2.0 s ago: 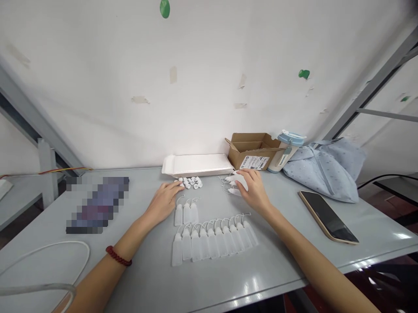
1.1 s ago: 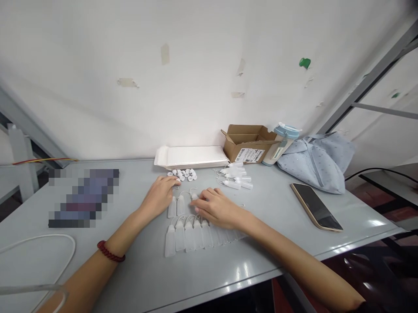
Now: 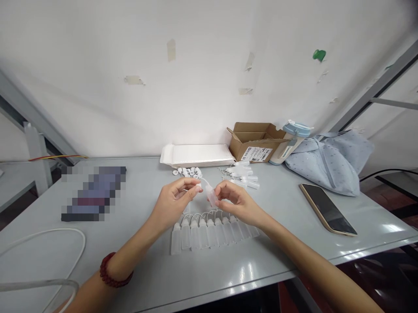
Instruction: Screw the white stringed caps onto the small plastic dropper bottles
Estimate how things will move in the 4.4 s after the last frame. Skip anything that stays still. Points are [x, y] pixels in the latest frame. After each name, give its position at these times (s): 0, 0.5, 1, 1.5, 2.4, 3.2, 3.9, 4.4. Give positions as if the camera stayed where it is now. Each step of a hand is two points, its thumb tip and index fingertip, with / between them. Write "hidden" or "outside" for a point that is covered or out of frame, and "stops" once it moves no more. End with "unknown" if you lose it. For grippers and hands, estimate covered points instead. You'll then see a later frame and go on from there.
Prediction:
white stringed cap: [199, 186] [203, 193] [206, 194] [205, 192] [205, 200] stops
left hand: [201, 188]/[201, 186] [204, 193]/[206, 197] [207, 195]/[208, 200] [208, 196]/[209, 202] [209, 202]/[209, 206] [207, 194]/[200, 212] [207, 194]/[205, 212] [210, 202]/[209, 206]
right hand: [216, 202]/[218, 199] [218, 195]/[217, 196] [219, 189]/[217, 193] [219, 189]/[217, 192] [218, 190]/[216, 189] [214, 200]/[212, 197] [217, 196]/[215, 199] [218, 192]/[222, 205]

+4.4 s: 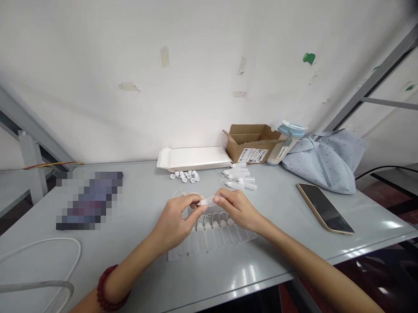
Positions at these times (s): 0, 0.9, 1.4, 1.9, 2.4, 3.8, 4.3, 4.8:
translucent plastic dropper bottle: [210, 202] [210, 204] [214, 191] [238, 176] hidden hidden hidden hidden
translucent plastic dropper bottle: hidden hidden [184, 208] [184, 208] [184, 208] [215, 187] [206, 197] [205, 205]
white stringed cap: [202, 203] [204, 205] [206, 191] [231, 175] hidden hidden hidden hidden
white stringed cap: hidden hidden hidden hidden hidden [179, 182] [192, 195] [198, 199]
left hand: [206, 206]/[205, 209] [206, 202]/[201, 220] [191, 190]/[191, 199] [175, 183]/[187, 182] [173, 186]/[186, 184] [177, 185]/[182, 182] [193, 193]/[190, 192] [198, 197]/[197, 194]
right hand: [214, 195]/[219, 208] [213, 199]/[215, 209] [218, 188]/[221, 199] [238, 176]/[236, 179] [207, 203]/[200, 194] [214, 194]/[211, 194] [211, 203]/[209, 204] [213, 205]/[211, 209]

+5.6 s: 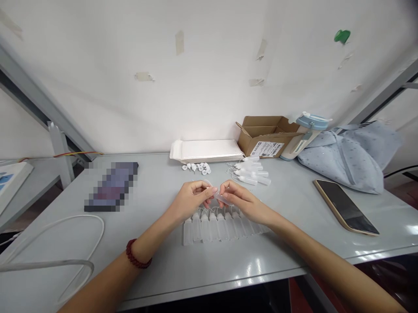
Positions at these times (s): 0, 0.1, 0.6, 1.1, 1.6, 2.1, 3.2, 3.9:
left hand: [219, 190]/[216, 196] [219, 191]/[217, 192] [218, 193]/[216, 194] [214, 186]/[209, 201] [215, 187]/[212, 199] [216, 189]/[210, 206] [217, 187]/[216, 201] [217, 192]/[213, 202]

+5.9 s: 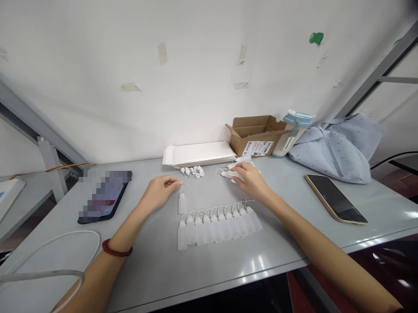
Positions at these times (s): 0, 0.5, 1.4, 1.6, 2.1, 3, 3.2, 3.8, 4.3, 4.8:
translucent plastic dropper bottle: [182, 203] [182, 207] [212, 195] [216, 192] [217, 194] [217, 197] stops
white stringed cap: [180, 183] [186, 187] [202, 197] [203, 196] [205, 192] [207, 196] stops
left hand: [182, 182]/[180, 187] [188, 199]/[173, 210] [211, 196]/[212, 202] [212, 197]/[214, 196] [209, 193]/[210, 193] [211, 197]/[209, 197] [211, 196]/[210, 193] [210, 196]/[212, 195] [211, 195]/[210, 210] [211, 196]/[214, 202]
right hand: [234, 176]/[229, 172] [228, 180]/[223, 177] [209, 203]/[207, 205] [212, 198]/[207, 193] [213, 198]/[209, 187] [214, 199]/[209, 192] stops

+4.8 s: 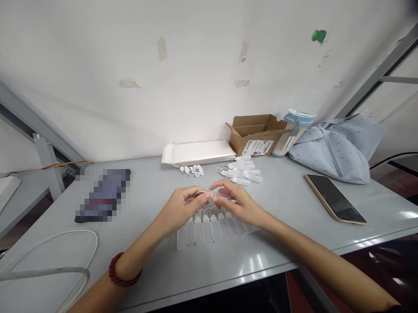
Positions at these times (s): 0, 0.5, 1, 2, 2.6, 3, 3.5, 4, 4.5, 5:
translucent plastic dropper bottle: [218, 197] [213, 191] [215, 191] [217, 192] [226, 197] [229, 167] [233, 167] hidden hidden hidden
translucent plastic dropper bottle: hidden hidden hidden hidden [255, 220] [255, 220] [255, 220] [255, 220] [257, 220] [257, 208]
white stringed cap: [210, 196] [201, 191] [207, 192] [209, 193] [226, 185] [221, 167] [226, 167] hidden hidden hidden
white stringed cap: hidden hidden hidden hidden hidden hidden [196, 178] [193, 186] stops
left hand: [211, 195]/[214, 201] [205, 187]/[199, 204] [208, 195]/[207, 199] [210, 192]/[205, 207] [207, 196]/[204, 202] [193, 183]/[200, 177] [193, 184]/[202, 181] [192, 188]/[197, 185] stops
right hand: [213, 198]/[210, 192] [214, 195]/[212, 189] [218, 187]/[218, 193] [219, 188]/[216, 191] [219, 179]/[224, 196] [233, 163]/[233, 166] [233, 166]/[235, 166] [241, 190]/[242, 191] [256, 217]/[255, 223] [252, 203]/[256, 211]

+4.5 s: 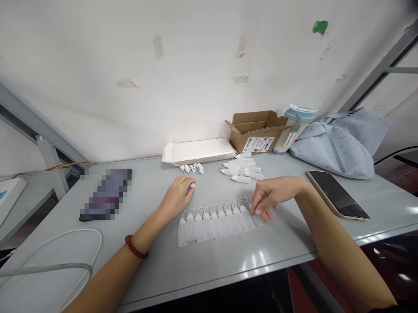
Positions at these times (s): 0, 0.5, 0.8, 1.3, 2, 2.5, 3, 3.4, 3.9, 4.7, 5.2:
translucent plastic dropper bottle: [257, 217] [257, 206] [251, 194] [230, 191] [219, 180] [215, 190] [214, 192] [215, 192] [214, 190] [216, 192] [212, 188]
white stringed cap: [193, 185] [192, 185] [193, 184] [195, 187] [205, 194] [204, 186] [205, 190] [205, 192] [205, 189] [207, 193] [204, 189]
left hand: [192, 187]/[197, 184] [192, 187]/[197, 184] [192, 188]/[197, 181] [196, 190]/[198, 179] [207, 195]/[209, 191] [205, 185]/[206, 185] [206, 187]/[207, 193] [208, 194]/[208, 192] [207, 184]/[208, 200] [208, 189]/[205, 205] [206, 189]/[207, 199]
right hand: [256, 214]/[255, 220] [252, 201]/[256, 209] [252, 192]/[249, 199] [232, 193]/[227, 193] [225, 186]/[223, 186] [223, 191]/[224, 190] [219, 189]/[220, 187] [218, 184]/[221, 187] [219, 182]/[222, 187] [220, 181]/[223, 190] [218, 185]/[218, 191]

